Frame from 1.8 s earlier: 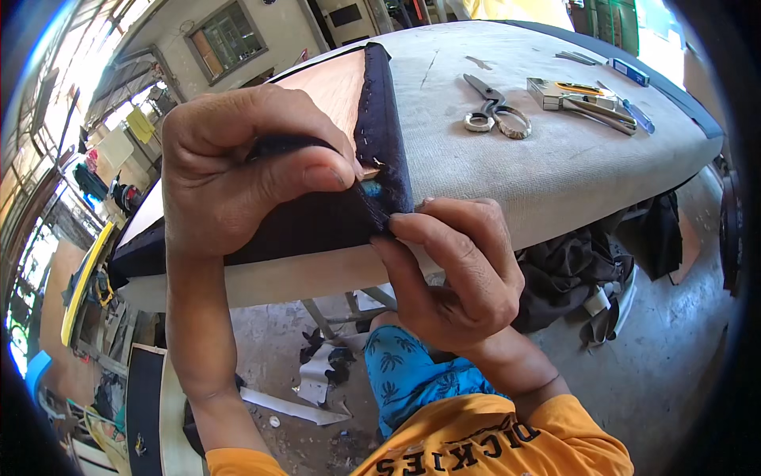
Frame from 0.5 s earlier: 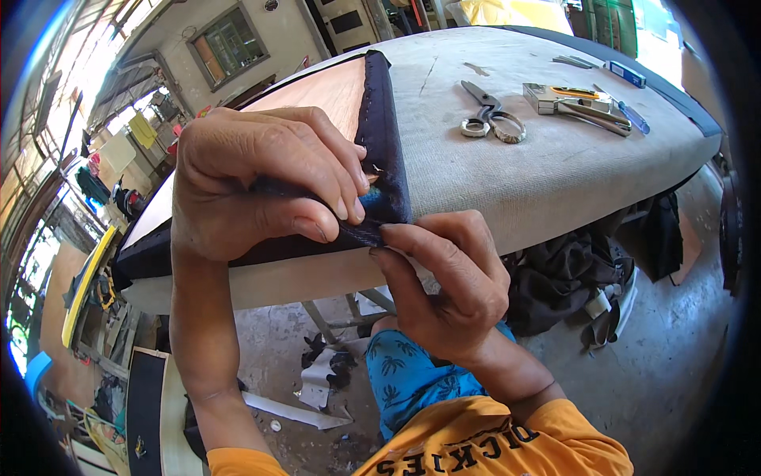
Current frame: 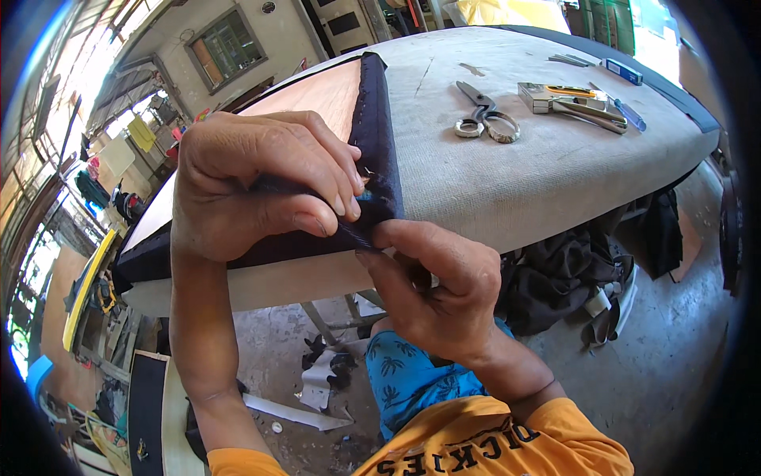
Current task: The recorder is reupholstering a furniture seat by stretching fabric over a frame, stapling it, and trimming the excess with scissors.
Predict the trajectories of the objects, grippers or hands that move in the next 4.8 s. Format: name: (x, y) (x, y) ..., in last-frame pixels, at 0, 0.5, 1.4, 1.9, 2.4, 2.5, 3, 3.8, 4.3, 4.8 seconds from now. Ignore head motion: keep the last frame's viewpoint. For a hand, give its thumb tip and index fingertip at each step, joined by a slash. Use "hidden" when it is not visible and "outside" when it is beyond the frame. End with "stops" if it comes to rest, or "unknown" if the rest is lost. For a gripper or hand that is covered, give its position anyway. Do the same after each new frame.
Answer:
dark navy upholstery fabric: (342, 236) (340, 237) (345, 237) (338, 238) (337, 213) (337, 211) (344, 207) (342, 205) stops
left hand: (340, 232)/(335, 217) (335, 234)/(334, 223) (333, 240)/(333, 224) (361, 230)/(359, 218) (365, 153)/(360, 154) (361, 148)/(355, 150) (366, 135)/(357, 139) (355, 132)/(348, 136) (357, 128)/(352, 131) (361, 127)/(354, 134)
right hand: (371, 268)/(371, 249) (381, 250)/(378, 231) (389, 256)/(390, 229) (377, 273)/(368, 247) (382, 243)/(375, 237) (378, 241)/(373, 239) (398, 253)/(402, 223) (378, 245)/(383, 228) (378, 233)/(381, 216) (378, 219)/(379, 218)

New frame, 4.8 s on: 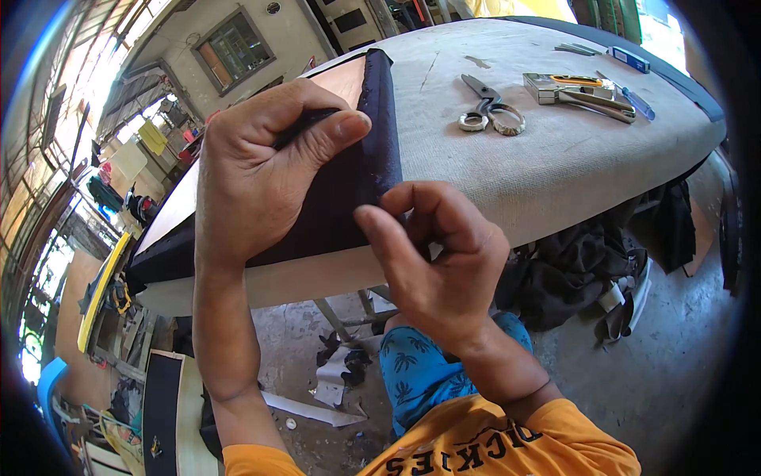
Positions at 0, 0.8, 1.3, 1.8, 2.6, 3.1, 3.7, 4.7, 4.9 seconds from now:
dark navy upholstery fabric: (339, 200) (341, 199) (371, 215) (364, 205) (358, 220) stops
left hand: (357, 126)/(351, 133) (370, 123)/(370, 116) (358, 192)/(373, 119) (348, 215)/(365, 146) (327, 212)/(331, 174) (338, 208)/(347, 166) (324, 207)/(346, 172) (330, 202)/(342, 178) (334, 201)/(346, 177)
right hand: (379, 217)/(380, 216) (363, 151)/(372, 150) (352, 160)/(364, 163) (446, 304)/(443, 305) (402, 242)/(403, 230) (402, 238)/(407, 231) (413, 245)/(406, 234) (388, 247)/(400, 231) (388, 242)/(399, 233)

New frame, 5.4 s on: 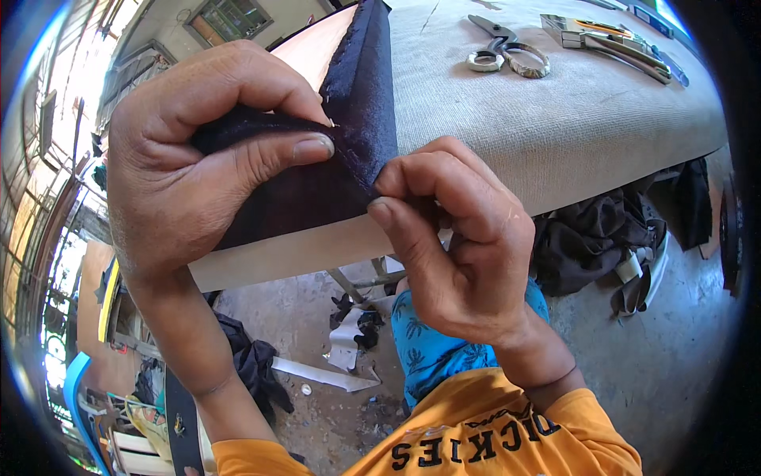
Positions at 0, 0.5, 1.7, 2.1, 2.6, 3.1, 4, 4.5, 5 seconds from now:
dark navy upholstery fabric: (331, 188) (328, 186) (317, 186) (310, 181) (311, 181) (319, 155) (323, 160) stops
left hand: (296, 162)/(305, 131) (301, 158)/(308, 131) (316, 137)/(312, 124) (333, 127)/(325, 120) (344, 115)/(340, 111) (369, 99)/(373, 93) (373, 75)/(382, 77) (349, 96)/(361, 73) (330, 99)/(330, 99)
right hand: (384, 217)/(376, 202) (406, 217)/(402, 198) (447, 216)/(446, 195) (558, 183)/(551, 170) (644, 200)/(637, 199) (541, 224)/(543, 205) (392, 188)/(327, 68) (380, 211)/(362, 36) (582, 261)/(580, 255)

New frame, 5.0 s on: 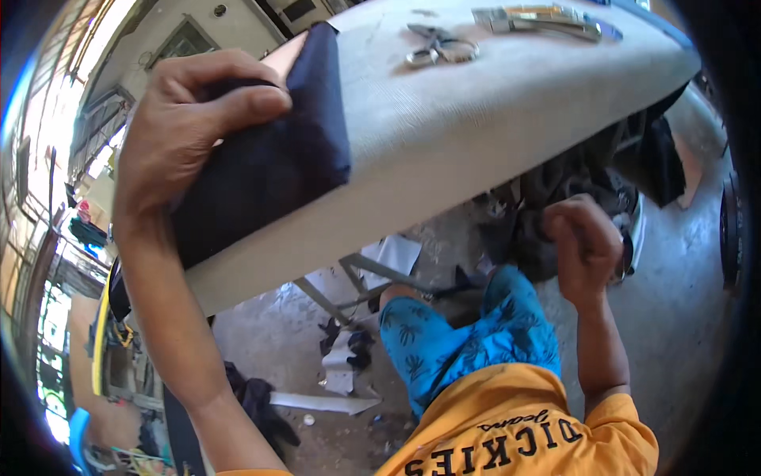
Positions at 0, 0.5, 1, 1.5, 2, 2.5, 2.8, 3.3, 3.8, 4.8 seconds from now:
dark navy upholstery fabric: (291, 161) (273, 185) (220, 30) (363, 150) (349, 139) (357, 149) (352, 144) hidden hidden hidden
left hand: (291, 105)/(291, 107) (264, 146)/(251, 135) (181, 70)/(182, 57) (355, 202)/(353, 185) (337, 182)/(340, 179) (366, 175)/(367, 175) (368, 183)/(362, 181) outside unknown
right hand: (551, 224)/(547, 218) (551, 241)/(553, 236) (586, 15)/(573, 9) (520, 57)/(511, 50) outside outside unknown

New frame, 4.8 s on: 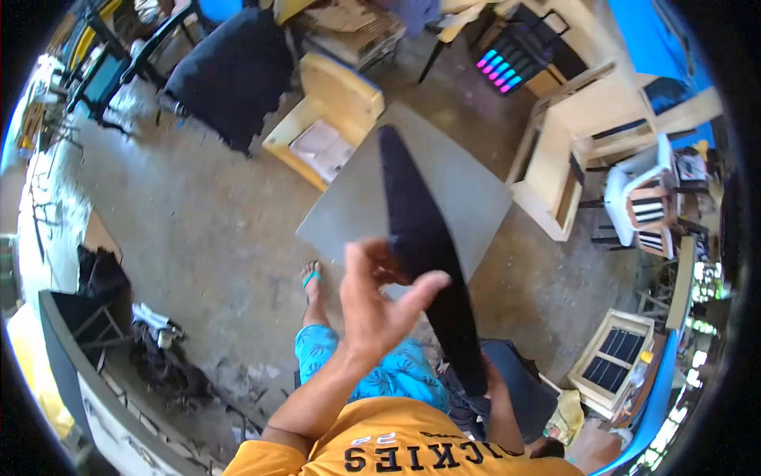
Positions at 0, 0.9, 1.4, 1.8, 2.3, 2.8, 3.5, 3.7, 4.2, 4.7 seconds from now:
black upholstered seat cushion: (428, 250) (422, 250) (395, 267) (396, 265) (389, 266) (432, 229) (426, 246) (426, 246) (426, 246) hidden
left hand: (431, 281)/(390, 245) (401, 320)/(379, 272) (364, 344)/(338, 320) (347, 346)/(327, 330) (274, 296)/(284, 272) (277, 263)/(288, 249) (302, 405)/(304, 401) (291, 443)/(291, 437) outside outside
right hand: (480, 341)/(463, 339) (464, 347)/(448, 347) (464, 359)/(444, 359) (465, 350)/(446, 352) (455, 332)/(438, 335) (491, 317)/(481, 318) (391, 351)/(383, 349) (372, 344)/(375, 347) (241, 389)/(246, 388) (178, 472)/(180, 473)

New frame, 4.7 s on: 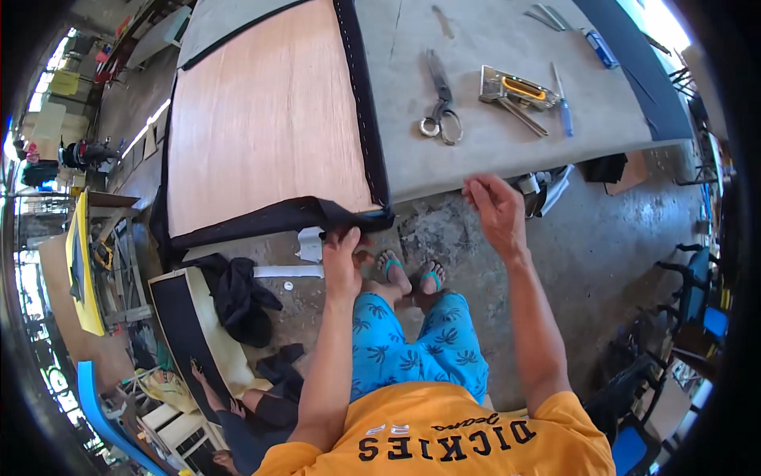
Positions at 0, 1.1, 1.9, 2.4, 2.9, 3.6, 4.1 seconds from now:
dark navy upholstery fabric: (339, 218) (358, 212) (379, 181) (368, 202) (368, 198) (365, 198) (362, 196)
left hand: (354, 232)/(352, 221) (366, 249)/(374, 242) (380, 218)/(390, 208) (374, 220)/(380, 217) (372, 218)/(381, 216) (369, 205)/(375, 202) (371, 199)/(375, 198)
right hand: (473, 188)/(466, 185) (384, 215)/(384, 215) (386, 214)/(379, 215) (389, 212)/(385, 210) (382, 210)/(385, 206) stops

